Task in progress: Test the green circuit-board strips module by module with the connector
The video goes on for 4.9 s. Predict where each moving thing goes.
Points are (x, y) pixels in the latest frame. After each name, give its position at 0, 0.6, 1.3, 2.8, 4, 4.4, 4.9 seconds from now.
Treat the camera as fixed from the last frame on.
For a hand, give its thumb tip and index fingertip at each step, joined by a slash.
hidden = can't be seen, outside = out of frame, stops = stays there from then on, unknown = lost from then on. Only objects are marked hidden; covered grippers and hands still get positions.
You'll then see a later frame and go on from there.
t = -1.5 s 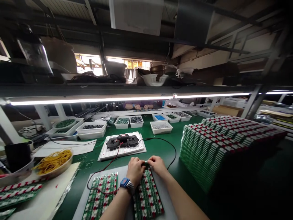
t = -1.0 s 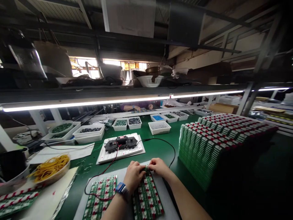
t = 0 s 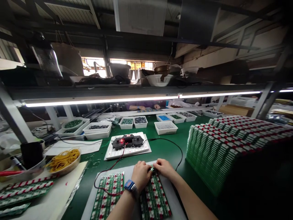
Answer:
left hand: (151, 170)/(152, 170) (151, 170)/(152, 169) (150, 170)/(152, 170) (152, 176)/(153, 177) (152, 175)/(154, 173) stops
right hand: (154, 165)/(157, 168) (155, 165)/(156, 169) (155, 167)/(156, 168) (157, 172)/(157, 173) stops

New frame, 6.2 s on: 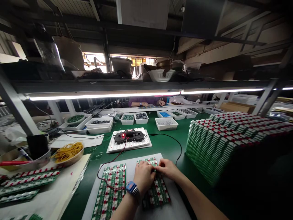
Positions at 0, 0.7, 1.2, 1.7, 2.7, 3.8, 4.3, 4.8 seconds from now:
small green test connector with red and black wires: (155, 170) (157, 170) (156, 170) (158, 173) (158, 176) (157, 174) (158, 175) (161, 178)
left hand: (154, 173)/(154, 172) (154, 172)/(155, 169) (154, 172)/(155, 171) (155, 176)/(157, 175) (156, 178)/(158, 177) (155, 178)/(157, 176) (156, 178)/(157, 176) (157, 180)/(159, 179)
right hand: (154, 167)/(160, 169) (158, 168)/(160, 170) (159, 169)/(161, 170) (160, 173)/(162, 173) (162, 176)/(162, 175) (160, 176)/(161, 174) (160, 172)/(162, 175) (163, 176)/(164, 178)

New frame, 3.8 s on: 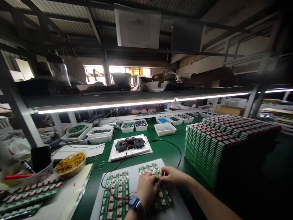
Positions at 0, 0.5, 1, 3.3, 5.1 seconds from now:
small green test connector with red and black wires: (159, 180) (160, 181) (163, 183) (162, 188) (160, 189)
right hand: (162, 182)/(163, 179) (162, 177)/(164, 180) (164, 181)/(166, 183) (164, 173)/(168, 183) (163, 181)/(165, 187)

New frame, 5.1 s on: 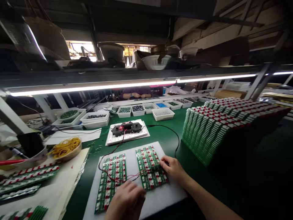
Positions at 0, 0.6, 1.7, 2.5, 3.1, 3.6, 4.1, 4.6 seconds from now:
small green test connector with red and black wires: (156, 168) (158, 167) (161, 172) (160, 171) (160, 172) (161, 172) (164, 177) (163, 178)
left hand: (143, 193)/(147, 198) (154, 170)/(157, 167) (158, 175)/(160, 174) (157, 175)/(159, 174) (157, 176)/(159, 174) (158, 175)/(159, 175) (162, 180)/(162, 179) (161, 182)/(163, 181)
right hand: (160, 161)/(161, 166) (161, 161)/(162, 167) (164, 169)/(165, 172) (161, 167)/(166, 171) (162, 169)/(166, 172) (164, 170)/(165, 172) (167, 174)/(166, 176) (166, 174)/(167, 179)

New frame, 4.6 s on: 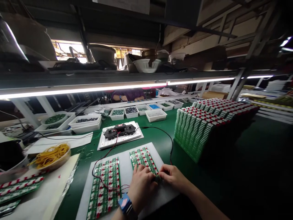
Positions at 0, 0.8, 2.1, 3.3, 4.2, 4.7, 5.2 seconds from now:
small green test connector with red and black wires: (157, 178) (157, 179) (158, 177) (151, 180) stops
left hand: (155, 182)/(157, 181) (156, 185)/(156, 180) (153, 182)/(155, 179) (147, 185)/(151, 178) (147, 188)/(150, 183) (145, 188)/(150, 182) (148, 190)/(152, 181)
right hand: (160, 174)/(161, 179) (157, 172)/(161, 178) (159, 172)/(160, 177) (154, 177)/(153, 178) (153, 176)/(154, 181) (149, 176)/(153, 180) (151, 173)/(153, 179)

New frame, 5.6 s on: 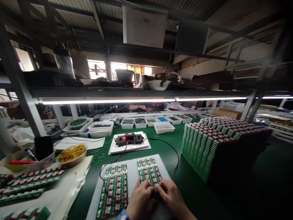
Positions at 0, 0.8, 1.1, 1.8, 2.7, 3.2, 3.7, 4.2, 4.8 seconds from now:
small green test connector with red and black wires: (156, 194) (156, 193) (157, 191) (155, 187) (153, 188) (153, 187) (153, 189) (154, 189) (152, 181)
left hand: (152, 200)/(156, 195) (150, 200)/(155, 195) (150, 195)/(155, 191) (150, 192)/(155, 186) (149, 191)/(153, 189) (149, 192)/(153, 190) (148, 193)/(152, 190) (149, 192)/(152, 190) (148, 183)/(151, 180)
right hand: (157, 185)/(159, 192) (159, 189)/(159, 193) (159, 185)/(159, 189) (158, 183)/(158, 187) (154, 184)/(158, 186) (155, 182)/(158, 186) (156, 185)/(157, 188) (157, 185)/(156, 188) (155, 177)/(155, 180)

